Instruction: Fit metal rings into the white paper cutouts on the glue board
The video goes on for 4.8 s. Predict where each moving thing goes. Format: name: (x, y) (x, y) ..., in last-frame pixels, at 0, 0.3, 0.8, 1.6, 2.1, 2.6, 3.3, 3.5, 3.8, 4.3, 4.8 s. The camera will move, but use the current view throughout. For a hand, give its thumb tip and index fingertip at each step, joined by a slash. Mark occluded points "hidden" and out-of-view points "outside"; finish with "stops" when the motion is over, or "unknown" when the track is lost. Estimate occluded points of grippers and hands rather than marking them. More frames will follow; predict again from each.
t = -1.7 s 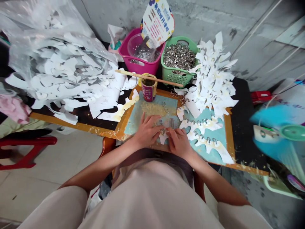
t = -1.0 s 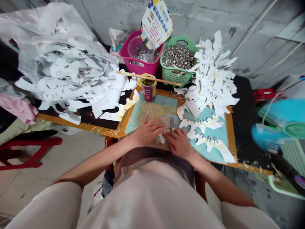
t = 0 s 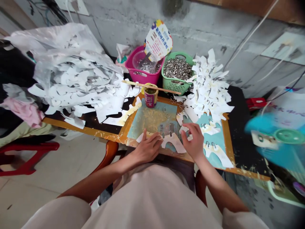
white notched paper cutout: (164, 139) (161, 140) (160, 138) (152, 133) (153, 131) (153, 131) (157, 127) (173, 130) (170, 139) (167, 141) (168, 142)
small metal ring: hidden hidden hidden (167, 116) (156, 125) (156, 128) (160, 126) (180, 130) (176, 135) hidden hidden
left hand: (158, 148)/(164, 142) (157, 148)/(162, 141) (150, 145)/(149, 140) (149, 130)/(145, 131) (151, 129)/(146, 127) (153, 129)/(148, 127) (158, 130)/(156, 127) (168, 137)/(166, 127) (165, 137)/(162, 129) (167, 138)/(171, 130) (167, 139)/(171, 139)
right hand: (180, 132)/(178, 127) (161, 135)/(161, 134) (164, 137)/(165, 128) (168, 117)/(166, 117) (158, 127)/(157, 127) (160, 128)/(157, 128) (161, 129)/(160, 128) (180, 132)/(181, 133) (179, 136)/(178, 139) (170, 137)/(167, 139) (172, 142)/(170, 143)

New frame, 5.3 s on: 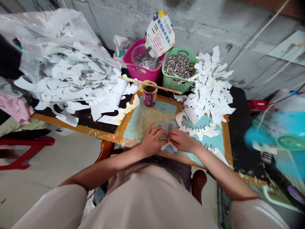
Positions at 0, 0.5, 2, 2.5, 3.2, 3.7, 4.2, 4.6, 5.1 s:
left hand: (165, 140)/(168, 143) (164, 141)/(168, 144) (165, 138)/(169, 138) (163, 144)/(168, 143) (165, 141)/(167, 142) (164, 139)/(170, 139) (160, 143)/(166, 141) (160, 151)/(164, 146) (157, 151)/(164, 144)
right hand: (171, 139)/(167, 140) (170, 141)/(169, 144) (172, 146)/(170, 138) (172, 148)/(167, 143) (171, 148)/(167, 142) (171, 150)/(165, 143) (169, 150)/(166, 146) (175, 143)/(172, 143) (169, 112)/(165, 110)

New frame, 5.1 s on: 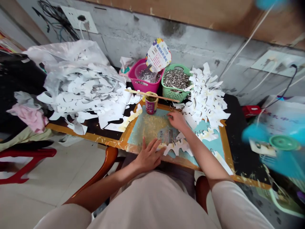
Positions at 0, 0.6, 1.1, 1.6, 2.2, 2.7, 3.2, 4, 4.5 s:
white notched paper cutout: (173, 147) (169, 147) (159, 147) (155, 145) (154, 145) (155, 146) (167, 142) (210, 157) (210, 155)
small metal ring: (168, 116) (164, 136) (162, 137) (157, 140) (151, 137) (151, 137) (169, 134) (211, 150) (211, 148)
left hand: (160, 156)/(166, 148) (158, 157)/(164, 147) (150, 147)/(153, 143) (144, 137)/(140, 132) (147, 137)/(145, 137) (146, 137)/(144, 138) (164, 133)/(162, 134) (207, 148)/(208, 147) (206, 147)/(209, 147)
right hand: (169, 118)/(166, 117) (165, 137)/(162, 136) (163, 139)/(162, 136) (159, 143)/(156, 140) (152, 137)/(151, 138) (152, 138)/(149, 138) (170, 136)/(169, 137) (213, 154)/(213, 153) (213, 153)/(214, 148)

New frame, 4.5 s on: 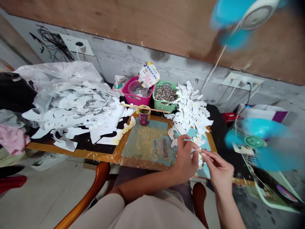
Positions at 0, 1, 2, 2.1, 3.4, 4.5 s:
white notched paper cutout: (200, 158) (179, 145) (201, 159) (209, 163) (152, 158) (154, 159)
small metal ring: (200, 151) (180, 137) hidden hidden hidden hidden
left hand: (195, 151)/(198, 150) (177, 136)/(177, 137) (199, 164)/(207, 158) (209, 172)/(220, 161) (152, 156)/(154, 149) (150, 156)/(150, 159)
right hand: (202, 156)/(202, 151) (182, 141)/(181, 139) (200, 157)/(200, 156) (213, 163)/(213, 162) (155, 155)/(154, 157) (154, 156)/(152, 157)

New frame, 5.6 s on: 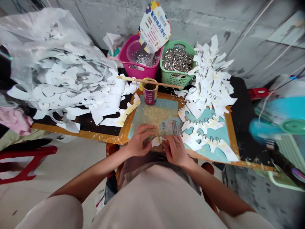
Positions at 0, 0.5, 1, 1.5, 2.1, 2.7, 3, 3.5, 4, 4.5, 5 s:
white notched paper cutout: (159, 141) (162, 142) (159, 142) (159, 142) (164, 141) (164, 141) (159, 140) (167, 151) (164, 146) (166, 137) (149, 122)
left hand: (152, 140)/(159, 138) (157, 139)/(161, 141) (156, 141)/(158, 140) (155, 141)/(157, 141) (154, 146)/(160, 144) (153, 149)/(160, 144) (152, 147)/(155, 140) (167, 144)/(154, 153) (160, 139)/(164, 151) (153, 126)/(159, 132) (134, 111)/(126, 104)
right hand: (166, 145)/(163, 138) (167, 144)/(164, 138) (165, 142)/(158, 137) (166, 143)/(158, 137) (173, 142)/(168, 134) (168, 134)/(166, 127) (162, 139)/(163, 140) (167, 147)/(172, 150) (173, 146)/(170, 152) (170, 135)/(173, 145) (198, 131)/(194, 128)

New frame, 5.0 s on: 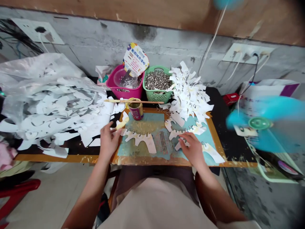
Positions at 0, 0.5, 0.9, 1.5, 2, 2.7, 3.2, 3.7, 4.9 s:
white notched paper cutout: (203, 147) (191, 146) (178, 153) (179, 152) (177, 153) (177, 153) (176, 157) (182, 153) (176, 151)
white notched paper cutout: (187, 132) (187, 132) (177, 141) (183, 139) stops
left hand: (122, 129)/(115, 123) (179, 146)/(180, 144) (167, 152)/(164, 154) (174, 148)/(177, 147) (178, 146)/(181, 150) (175, 148)/(175, 152) (175, 157)/(179, 155) (173, 158)/(178, 154) (169, 148)/(176, 140)
right hand: (182, 140)/(178, 137) (201, 147)/(197, 141) (195, 153)/(191, 146) (190, 152)/(185, 144) (186, 154)/(183, 144) (186, 155)/(183, 148) (181, 157)/(180, 157) (194, 144)/(194, 138) (193, 156)/(189, 146)

